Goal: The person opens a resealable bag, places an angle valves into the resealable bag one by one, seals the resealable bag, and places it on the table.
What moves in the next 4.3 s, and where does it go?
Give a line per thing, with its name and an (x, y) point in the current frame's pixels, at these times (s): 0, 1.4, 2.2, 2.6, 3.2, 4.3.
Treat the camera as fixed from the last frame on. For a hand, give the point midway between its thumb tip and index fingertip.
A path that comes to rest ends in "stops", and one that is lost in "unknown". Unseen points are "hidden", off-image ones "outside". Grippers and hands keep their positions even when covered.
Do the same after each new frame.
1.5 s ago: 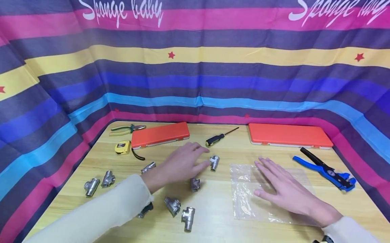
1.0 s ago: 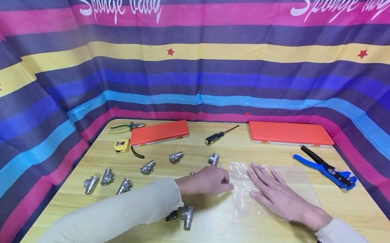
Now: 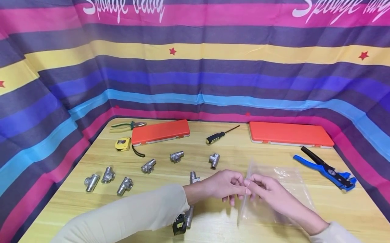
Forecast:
clear resealable plastic bag: (275, 194) (275, 200) (274, 201) (272, 198) (270, 191) (268, 194)
left hand: (248, 195) (248, 191) (236, 186) (239, 184) (234, 186) (244, 184)
right hand: (247, 189) (250, 194) (262, 183) (244, 199) (258, 200) (271, 191)

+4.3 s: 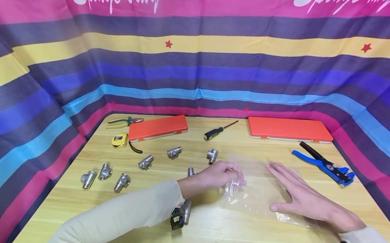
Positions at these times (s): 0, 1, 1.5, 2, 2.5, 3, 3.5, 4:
clear resealable plastic bag: (266, 190) (266, 188) (260, 186) stops
chrome angle valve: (174, 153) (174, 153) (174, 153) (174, 153) (176, 151) (185, 154) (223, 175) (241, 181)
left hand: (242, 181) (245, 169) (238, 169) (179, 145) (170, 155) (180, 156) (218, 178) (234, 182)
right hand: (269, 188) (252, 175) (256, 179) (259, 177) (260, 178) (264, 176) (260, 177) (259, 179)

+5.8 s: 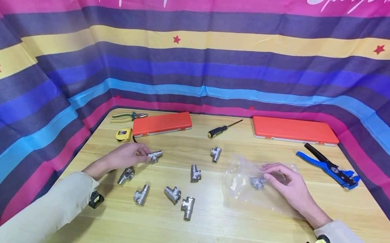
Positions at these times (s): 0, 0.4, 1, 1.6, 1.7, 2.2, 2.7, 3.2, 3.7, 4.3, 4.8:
chrome angle valve: (155, 156) (191, 158) (235, 176) (259, 178) stops
chrome angle valve: (216, 154) (216, 154) (216, 154) (216, 154) (216, 154) (216, 154) (216, 155) (233, 175) (234, 185) (236, 175) (250, 189)
left hand: (149, 159) (184, 162) (230, 178) (238, 180) (234, 175) (213, 152) (213, 156) (230, 176) (231, 183) (235, 174) (241, 185)

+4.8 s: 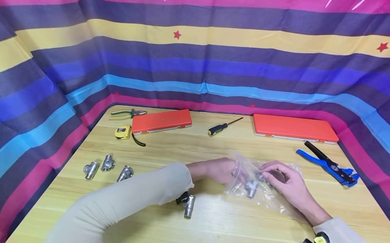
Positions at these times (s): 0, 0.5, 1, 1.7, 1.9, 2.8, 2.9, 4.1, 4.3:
chrome angle valve: (251, 188) (262, 199) stops
chrome angle valve: (196, 173) (196, 172) (197, 172) (232, 174) (237, 174) (250, 178) stops
chrome angle valve: (174, 194) (174, 194) (174, 194) (174, 194) (174, 194) (174, 194) (173, 193) (224, 174) (234, 178)
left hand: (242, 184) (201, 164) (190, 171) (226, 177) (231, 177) (183, 184) (173, 187) (216, 177) (228, 181)

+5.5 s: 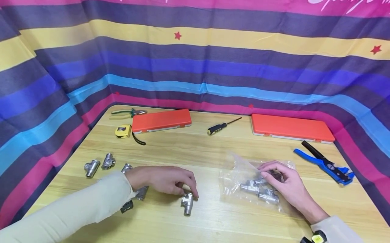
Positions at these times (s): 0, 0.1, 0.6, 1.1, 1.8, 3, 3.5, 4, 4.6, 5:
chrome angle valve: (187, 203) (186, 205) (186, 207) (190, 204) (210, 175) (253, 169) stops
chrome angle valve: (141, 193) (141, 193) (141, 193) (141, 193) (141, 193) (141, 193) (141, 193) (139, 195) (162, 178) (193, 167)
left hand: (189, 199) (187, 201) (183, 207) (185, 203) (204, 176) (194, 166) (151, 182) (146, 189) (161, 172) (187, 167)

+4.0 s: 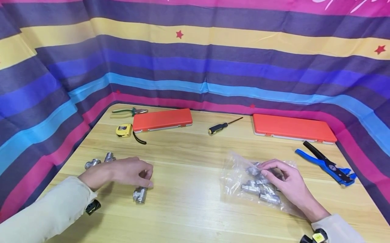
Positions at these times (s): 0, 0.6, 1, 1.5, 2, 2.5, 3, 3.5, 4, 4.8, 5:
chrome angle valve: (140, 194) (163, 178) (194, 167) (232, 175) (247, 177) (247, 177) (247, 177) (247, 177) (247, 177) (247, 177) hidden
chrome angle valve: (128, 169) (128, 169) (128, 169) (128, 169) (128, 169) (128, 169) (128, 169) (128, 170) (143, 163) (231, 173) (243, 176)
left hand: (147, 188) (162, 172) (188, 167) (227, 175) (234, 176) (191, 166) (134, 160) (117, 181) (133, 168) (223, 175) (235, 176)

